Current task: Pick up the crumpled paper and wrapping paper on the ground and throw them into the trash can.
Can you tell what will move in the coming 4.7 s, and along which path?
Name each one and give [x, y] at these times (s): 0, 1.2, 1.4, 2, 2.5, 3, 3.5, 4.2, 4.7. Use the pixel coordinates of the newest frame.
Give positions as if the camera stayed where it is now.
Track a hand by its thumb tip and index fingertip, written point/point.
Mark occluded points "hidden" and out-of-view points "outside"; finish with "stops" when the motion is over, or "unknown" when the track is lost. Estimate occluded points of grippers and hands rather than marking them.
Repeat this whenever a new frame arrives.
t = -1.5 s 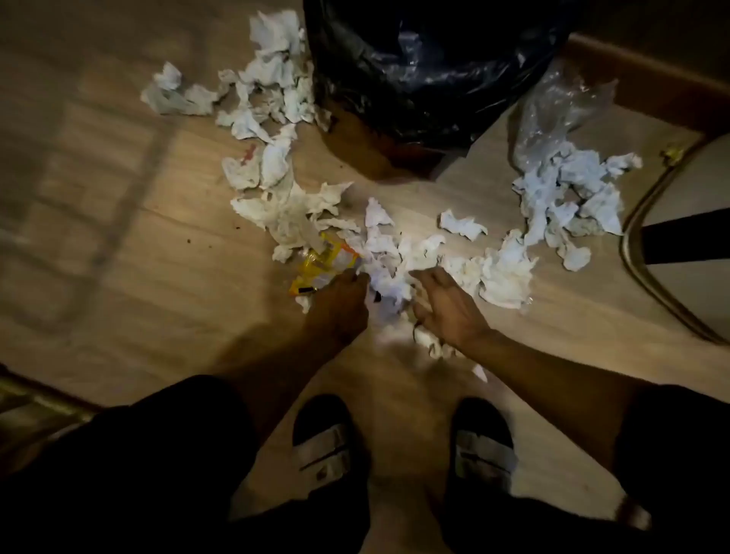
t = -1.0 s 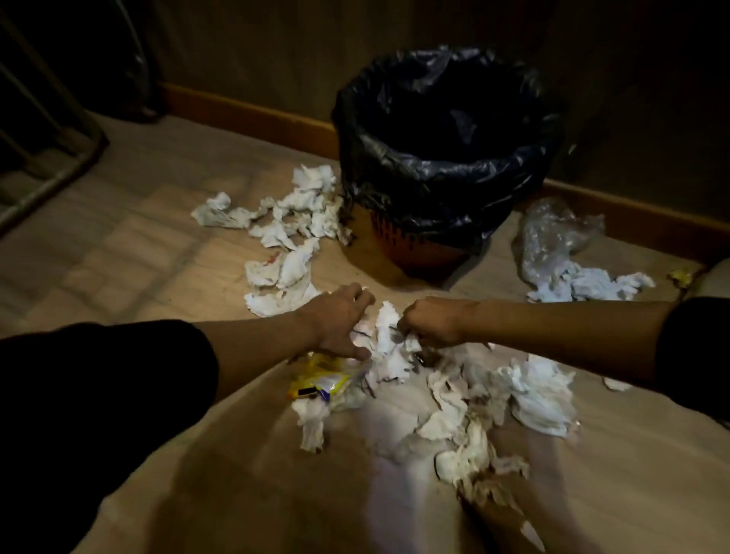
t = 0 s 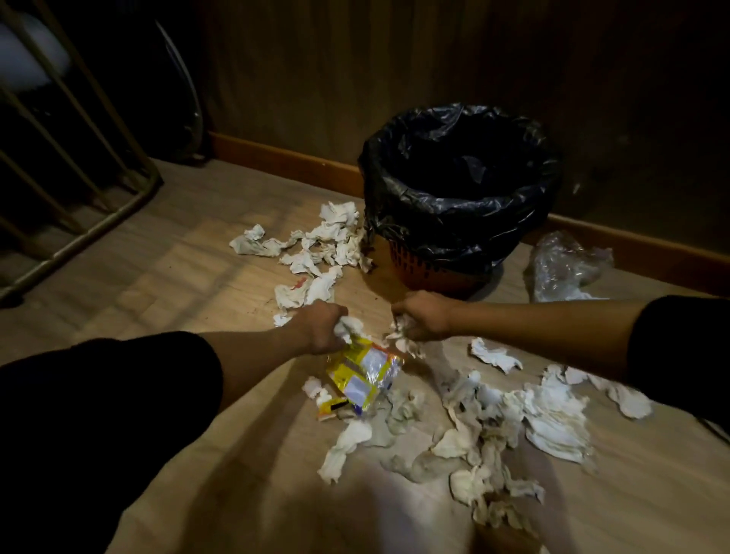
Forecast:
yellow snack wrapper: [360, 375] [469, 175] hidden hidden hidden hidden hidden hidden hidden
clear plastic wrapper: [566, 266] [566, 266] [566, 266] [566, 266] [557, 269] [595, 264] [599, 317] [592, 275] [675, 197]
crumpled white tissue: [348, 329] [411, 121] [454, 192] hidden hidden hidden hidden hidden hidden
small crumpled white tissue: [401, 337] [519, 151] hidden hidden hidden hidden hidden hidden hidden
large white tissue wad: [555, 417] [555, 417] [555, 417] [555, 417] [555, 417] [552, 415] [518, 398] [513, 326] [518, 164]
bunch of white tissues: [612, 329] [612, 329] [612, 329] [612, 329] [612, 329] [612, 329] [608, 344] [605, 318] [651, 237]
left hand: [345, 340]/[341, 326] [467, 117]/[429, 124] [469, 144]/[451, 145] [555, 252]/[555, 250] [500, 378]/[515, 336] [519, 432]/[574, 395] [506, 394]/[505, 382] [527, 314]/[511, 309] [522, 140]/[495, 165]
right hand: [409, 331]/[399, 319] [540, 121]/[537, 118] [544, 127]/[550, 125] [623, 238]/[617, 239] [553, 292]/[567, 244] [611, 270]/[609, 267] [606, 353]/[601, 320] [607, 297]/[608, 271] [676, 219]/[680, 219]

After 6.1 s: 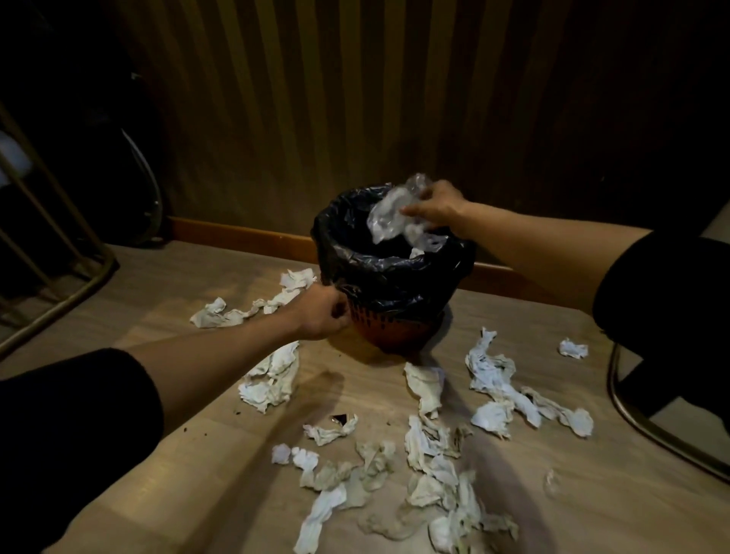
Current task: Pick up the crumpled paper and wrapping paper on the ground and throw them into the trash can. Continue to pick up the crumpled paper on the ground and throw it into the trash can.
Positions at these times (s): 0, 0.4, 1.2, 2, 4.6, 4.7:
clear plastic wrapper: [401, 215] [409, 237] stops
bunch of stained tissue scraps: [497, 380] [497, 380] [497, 380] [497, 380] [486, 405] [482, 407]
left hand: [345, 317]/[340, 319] [369, 340]/[369, 340] [447, 374]/[451, 357] [468, 372]/[471, 350] [427, 477]/[452, 407] [427, 474]/[452, 422]
right hand: [399, 210]/[414, 203] [495, 233]/[492, 236] [560, 347]/[564, 331] [578, 333]/[587, 332] [487, 393]/[483, 384] [480, 415]/[476, 392]

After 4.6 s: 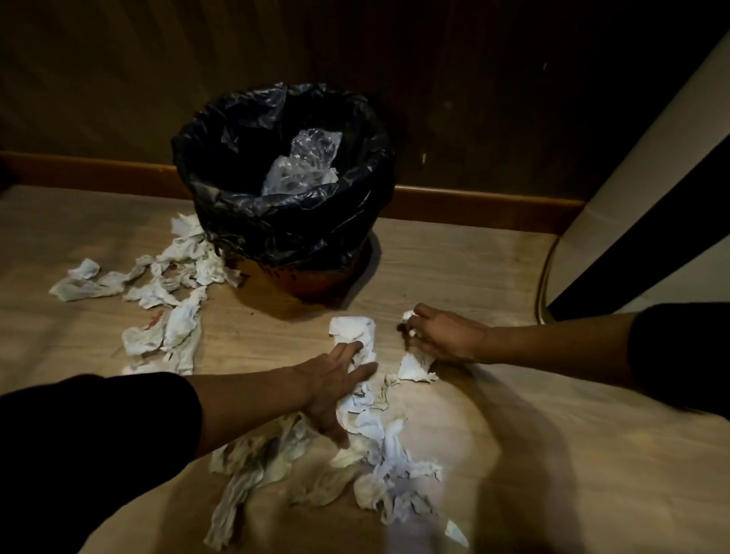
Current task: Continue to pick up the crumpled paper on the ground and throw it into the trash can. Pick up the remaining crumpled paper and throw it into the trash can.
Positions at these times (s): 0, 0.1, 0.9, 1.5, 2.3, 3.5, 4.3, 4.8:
long crumpled white tissue: [355, 340] [354, 350] [323, 403] [329, 336] [260, 181] [260, 181] hidden hidden
bunch of stained tissue scraps: [415, 348] [411, 350] [365, 482] [411, 303] [364, 129] hidden hidden hidden
bunch of twisted tissue strips: [257, 466] [257, 466] [257, 466] [257, 466] [257, 466] [257, 466] [257, 466] [233, 505]
left hand: [347, 442]/[376, 359] [350, 437]/[377, 375] [310, 399]/[318, 371] [316, 336]/[319, 306] [258, 141]/[240, 106] [314, 304]/[324, 300] [314, 504]/[367, 476] [330, 481]/[331, 470]
right hand: [413, 339]/[411, 329] [406, 363]/[404, 337] [387, 506]/[362, 467] [413, 307]/[409, 290] [360, 95]/[363, 99] [432, 265]/[431, 263] unknown

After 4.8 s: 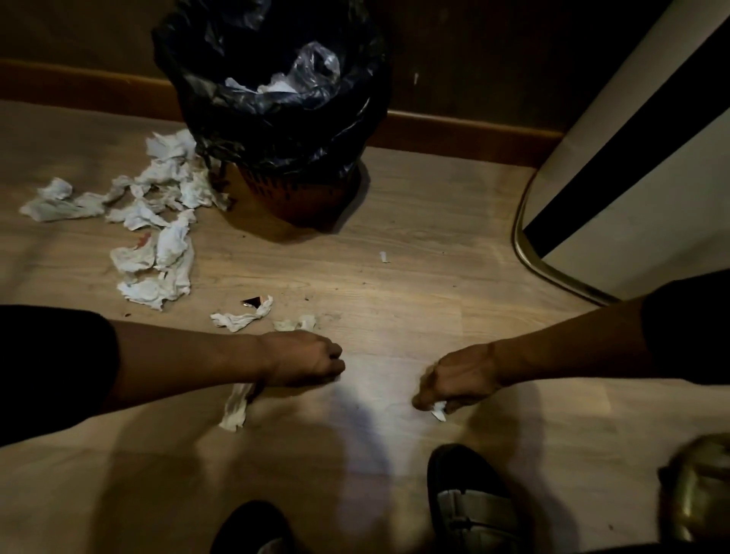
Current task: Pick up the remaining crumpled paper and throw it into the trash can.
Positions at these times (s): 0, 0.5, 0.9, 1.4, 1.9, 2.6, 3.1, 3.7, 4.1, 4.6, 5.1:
bunch of twisted tissue strips: [245, 394] [263, 375] [267, 361] [247, 370] [240, 380] [195, 340] [211, 339] [163, 290] [184, 322] [156, 231] outside
tissue scraps with dark fleck: [242, 314] [242, 314] [242, 314] [242, 314] [242, 314] [242, 314] [230, 314] [265, 321] [297, 312] [239, 225] outside
left hand: [333, 370]/[332, 364] [312, 343]/[315, 337] [289, 336]/[295, 324] [254, 373]/[230, 345] [251, 373]/[256, 363] [196, 341]/[177, 319] [216, 346]/[209, 324] [157, 309]/[163, 261] [185, 343]/[185, 319] [166, 236]/[150, 218] outside

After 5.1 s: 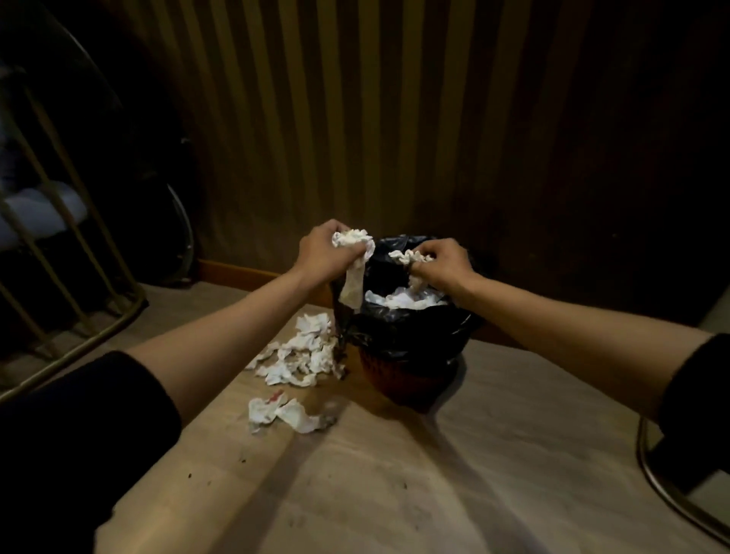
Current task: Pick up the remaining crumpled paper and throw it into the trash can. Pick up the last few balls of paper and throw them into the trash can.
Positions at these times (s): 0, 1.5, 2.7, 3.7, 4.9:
bunch of twisted tissue strips: [354, 251] [374, 288] hidden hidden hidden
red-stained tissue bunch: [279, 412] [279, 412] [270, 412] [286, 408] [291, 400]
left hand: [365, 243]/[353, 240] [267, 343]/[265, 345] [266, 409]/[268, 398] [283, 399]/[282, 393] [289, 385]/[284, 380]
right hand: [413, 269]/[410, 265] [299, 338]/[298, 336] [319, 381]/[319, 379] [323, 369]/[331, 362] [314, 372]/[322, 364]

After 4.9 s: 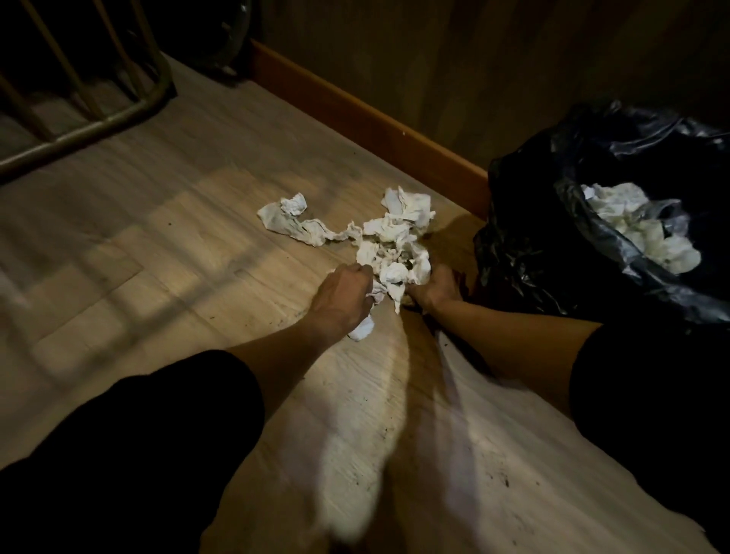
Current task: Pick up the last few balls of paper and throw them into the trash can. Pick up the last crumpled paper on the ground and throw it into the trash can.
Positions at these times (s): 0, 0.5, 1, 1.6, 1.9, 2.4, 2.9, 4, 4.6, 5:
red-stained tissue bunch: [367, 311] [335, 296] [357, 296] [364, 225] [507, 105] [715, 161] [650, 232] hidden hidden hidden
large bunch of crumpled tissues: [395, 258] [386, 239] [395, 243] [462, 182] [679, 74] outside outside hidden hidden hidden
twisted crumpled white tissue: [294, 220] [294, 220] [294, 220] [294, 220] [294, 220] [294, 220] [294, 220] [303, 215] [317, 230] [321, 245]
folded crumpled white tissue: [408, 207] [408, 207] [408, 207] [408, 207] [408, 207] [408, 207] [408, 207] [408, 207] [404, 202] [377, 235]
left hand: [374, 296]/[368, 286] [337, 286]/[315, 254] [361, 295]/[352, 280] [372, 208]/[348, 201] [528, 85]/[490, 77] [728, 178]/[720, 109] [513, 167]/[522, 143] [339, 225]/[302, 203] [319, 242]/[298, 221] [319, 254]/[307, 243]
right hand: [407, 284]/[417, 275] [397, 246]/[423, 220] [401, 252]/[418, 244] [463, 189]/[480, 176] [691, 88]/[679, 102] outside outside [386, 257]/[387, 251] [393, 217]/[405, 204] [384, 250]/[386, 245]

